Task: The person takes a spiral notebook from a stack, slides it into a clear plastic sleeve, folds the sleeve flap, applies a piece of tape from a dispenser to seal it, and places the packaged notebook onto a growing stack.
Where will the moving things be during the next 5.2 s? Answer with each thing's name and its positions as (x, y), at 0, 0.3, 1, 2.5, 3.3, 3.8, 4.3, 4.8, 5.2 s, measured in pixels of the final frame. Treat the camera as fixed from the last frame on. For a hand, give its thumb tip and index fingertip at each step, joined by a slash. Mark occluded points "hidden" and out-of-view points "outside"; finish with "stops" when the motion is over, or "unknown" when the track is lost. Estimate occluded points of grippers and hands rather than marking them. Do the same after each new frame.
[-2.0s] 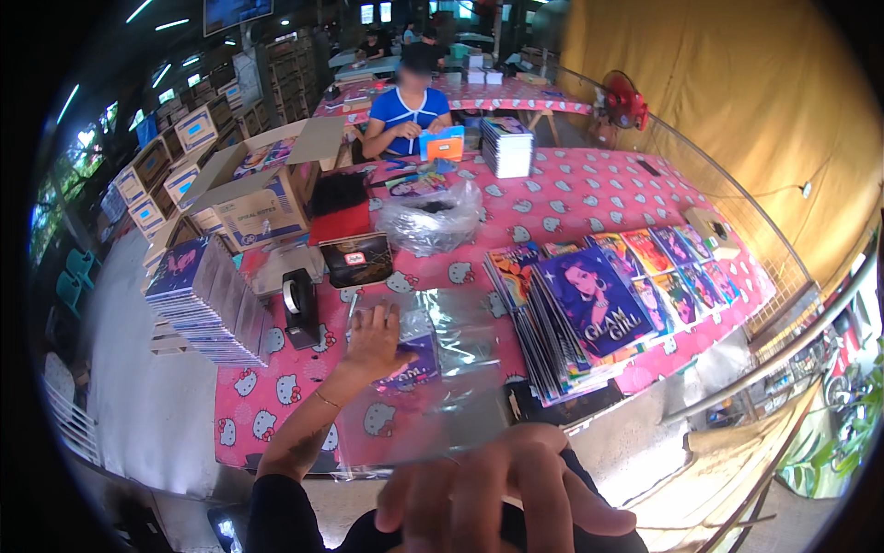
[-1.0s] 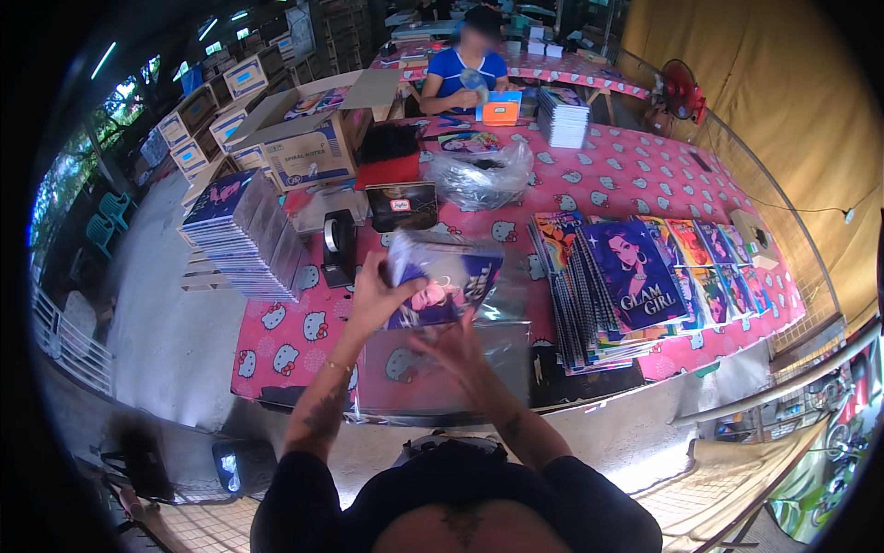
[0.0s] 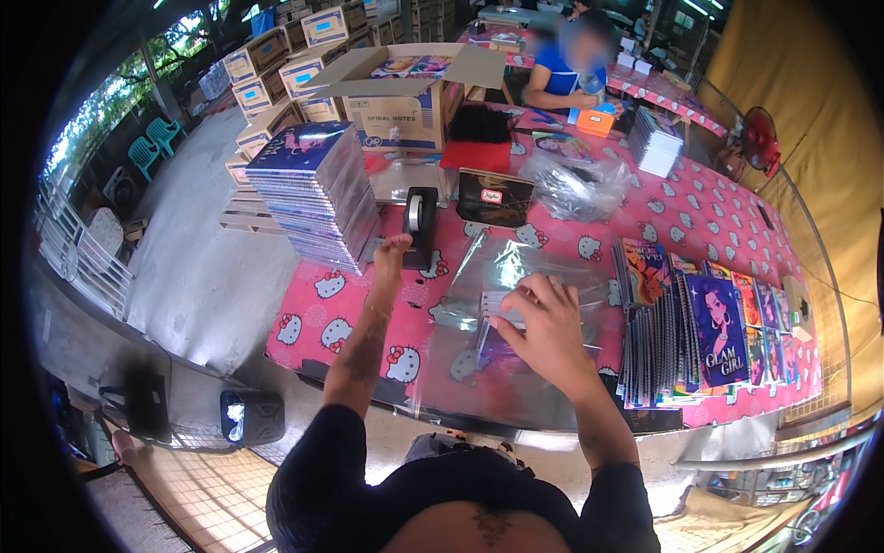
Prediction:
left hand: (408, 244)/(409, 244) (410, 262)/(411, 256) (501, 280)/(509, 279) (509, 249)/(515, 232) (503, 333)/(513, 307) (511, 300)/(511, 265) (415, 238)/(412, 236) (397, 248)/(391, 251) (518, 288)/(510, 295)
right hand: (498, 323)/(509, 303) (489, 317)/(498, 289) (553, 346)/(563, 312) (532, 270)/(528, 254) (534, 327)/(537, 314) (534, 311)/(538, 286) (535, 300)/(533, 285) (538, 299)/(536, 284) (533, 298)/(533, 277)

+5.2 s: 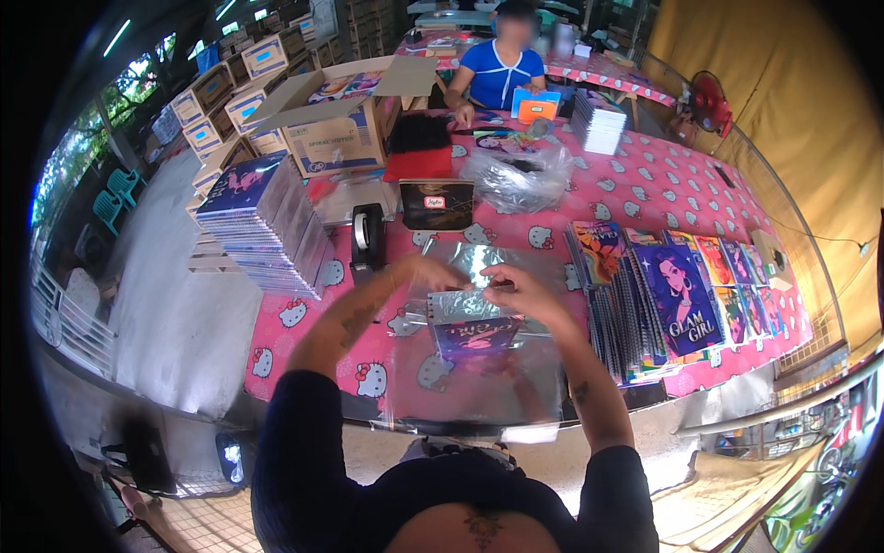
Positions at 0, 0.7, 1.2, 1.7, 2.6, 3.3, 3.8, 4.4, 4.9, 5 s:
plastic-wrapped bundle of purple Glam Girl notebooks: (474, 325) (321, 214) (247, 164) (236, 164) stops
bundle of spiral notebooks with purple front and blue back: (678, 297) (678, 297) (678, 297) (673, 296) (695, 274) (362, 318) (330, 340) (316, 341) (332, 340) (339, 338)
left hand: (474, 288)/(469, 296) (294, 234)/(278, 222) (222, 173)/(210, 218) (496, 242)/(486, 217) (643, 339)/(672, 300) (352, 357)/(327, 321) (322, 366)/(296, 329) (340, 349)/(293, 299) (329, 355)/(311, 315) (332, 353)/(312, 314)
right hand: (487, 295)/(486, 276) (481, 295)/(486, 247) (674, 324)/(667, 331) (716, 303)/(710, 306) (741, 275)/(724, 266) (416, 306)/(396, 259) (337, 358)/(350, 301) (336, 357)/(346, 309) (335, 357)/(340, 306) (342, 355)/(349, 298)

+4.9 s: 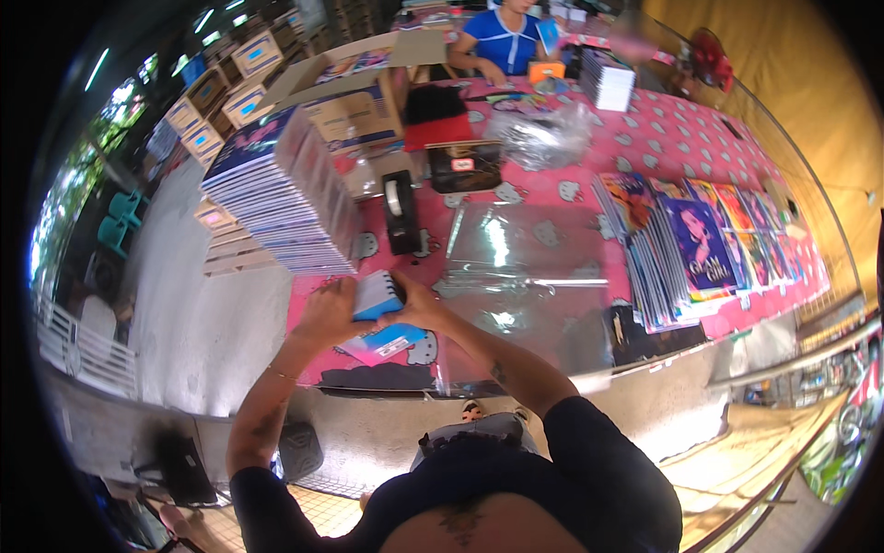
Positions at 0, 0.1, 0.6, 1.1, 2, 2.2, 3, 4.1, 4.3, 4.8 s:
bundle of spiral notebooks with purple front and blue back: (376, 312) (386, 308) (522, 298) (532, 285) stops
clear plastic wrapping sheet: hidden hidden (534, 300) (534, 300) (535, 298) (529, 285) (527, 273) stops
left hand: (374, 328)/(351, 289) (379, 326)/(354, 287) (494, 285)/(485, 286) (515, 273)/(480, 284) (484, 340)/(477, 331) (468, 327)/(464, 309) (472, 281)/(475, 286) (520, 225)/(521, 216) (521, 215)/(527, 209) (537, 258)/(544, 246)
right hand: (381, 330)/(379, 277) (390, 325)/(390, 266) (560, 307)/(552, 308) (565, 294)/(564, 297) (570, 339)/(571, 331) (578, 327)/(580, 321) (581, 289)/(577, 293) (508, 342)/(512, 308) (510, 342)/(512, 309) (507, 333)/(516, 298)

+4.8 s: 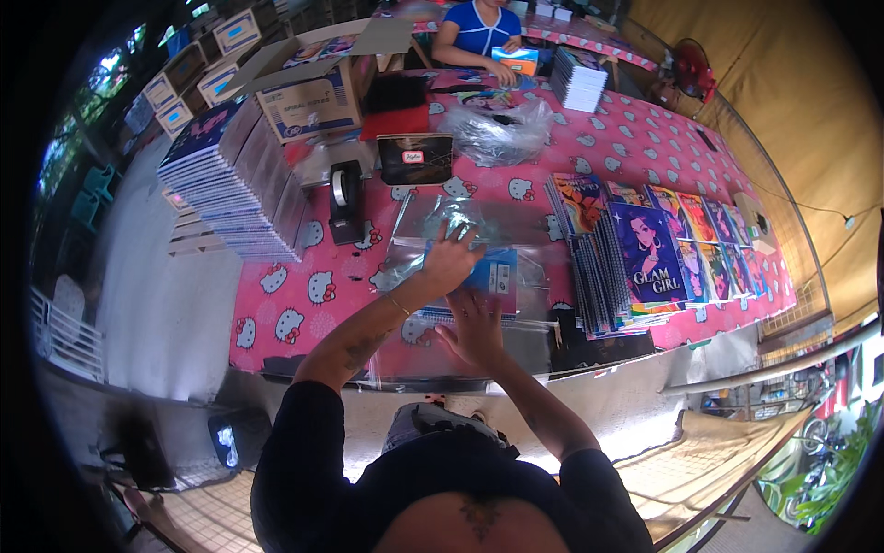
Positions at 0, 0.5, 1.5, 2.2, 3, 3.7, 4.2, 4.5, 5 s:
bundle of spiral notebooks with purple front and blue back: (472, 279) (472, 279) (472, 279) (472, 279) (466, 280) (450, 267) (444, 265) (432, 260) (427, 263)
clear plastic wrapping sheet: (470, 274) (465, 283) (466, 283) (463, 281) (464, 280) (449, 256) (442, 251) (430, 250) (424, 254)
left hand: (474, 256)/(483, 244) (474, 295)/(477, 281) (431, 300)/(421, 277) (331, 242)/(327, 247) (469, 310)/(453, 304) (407, 269)/(395, 228) (336, 224)/(334, 227) (335, 225)/(337, 226) (334, 248)/(330, 249)
right hand: (440, 330)/(450, 295) (449, 330)/(452, 300) (486, 325)/(489, 294) (483, 328)/(488, 298) (478, 306)/(485, 283) (499, 253)/(497, 211) (473, 248)/(470, 229) (414, 247)/(410, 219) (397, 248)/(400, 222)

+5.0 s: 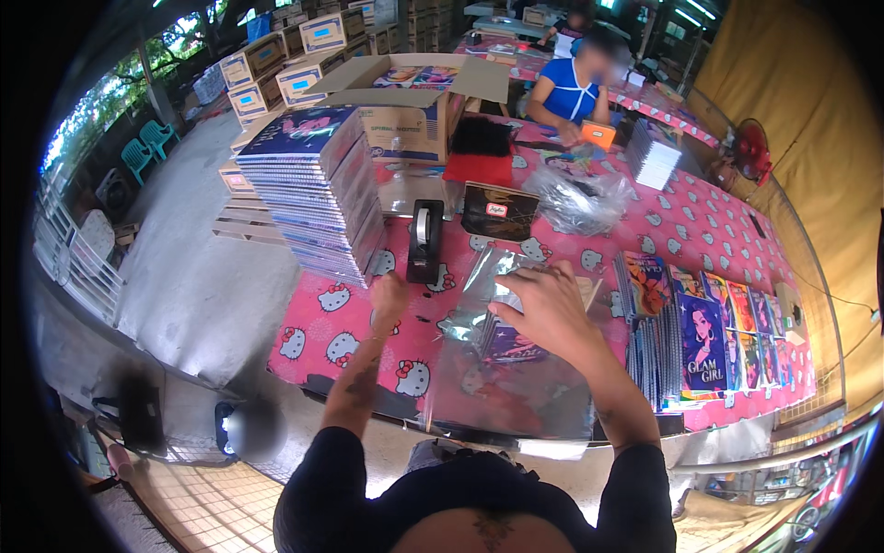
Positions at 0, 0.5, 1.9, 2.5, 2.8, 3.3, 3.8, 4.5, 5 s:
bundle of spiral notebooks with purple front and blue back: (522, 329) (528, 328) (539, 333) (543, 336) (540, 343) (531, 332) (530, 331) (534, 330) (526, 332)
clear plastic wrapping sheet: (518, 318) (527, 315) (553, 317) (557, 326) (549, 333) (538, 324) (535, 325) (537, 324) (530, 325)
left hand: (402, 280)/(398, 280) (500, 279)/(505, 269) (533, 267)/(530, 248) (517, 326)/(516, 281) (512, 322)/(511, 308) (522, 290)/(515, 279) (412, 252)/(411, 256) (397, 275)/(392, 274) (517, 298)/(512, 305)
right hand: (494, 308)/(500, 283) (510, 319)/(511, 287) (532, 263)/(522, 253) (549, 323)/(540, 291) (543, 319)/(543, 305) (539, 305)/(536, 288) (538, 298)/(536, 292) (540, 297)/(538, 291) (539, 297)/(540, 283)

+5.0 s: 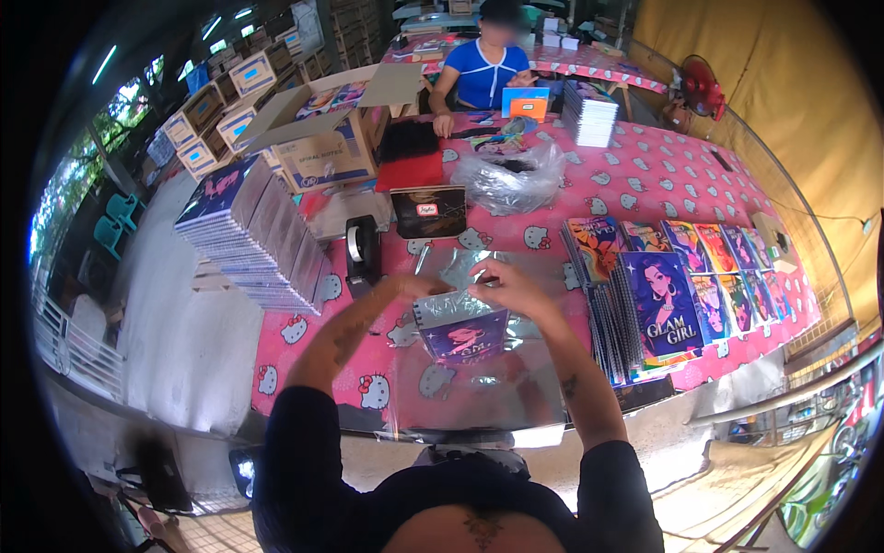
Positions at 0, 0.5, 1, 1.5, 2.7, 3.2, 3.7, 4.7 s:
bundle of spiral notebooks with purple front and blue back: (461, 328) (470, 335) (483, 314) (464, 344) (465, 341) (473, 355) (473, 342) (480, 347)
clear plastic wrapping sheet: (461, 321) (470, 331) (487, 304) (463, 332) (467, 326) (472, 344) (468, 325) (478, 339)
left hand: (456, 294)/(456, 301) (471, 321)/(457, 276) (427, 350)/(411, 313) (349, 270)/(341, 265) (425, 315)/(428, 304) (481, 308)/(476, 260) (433, 288)/(436, 275) (465, 328)/(458, 297)
right hand: (470, 289)/(473, 274) (443, 379)/(429, 352) (507, 329)/(503, 306) (511, 291)/(514, 266) (509, 338)/(522, 295) (488, 356)/(472, 328) (468, 288)/(466, 266) (481, 322)/(487, 302)

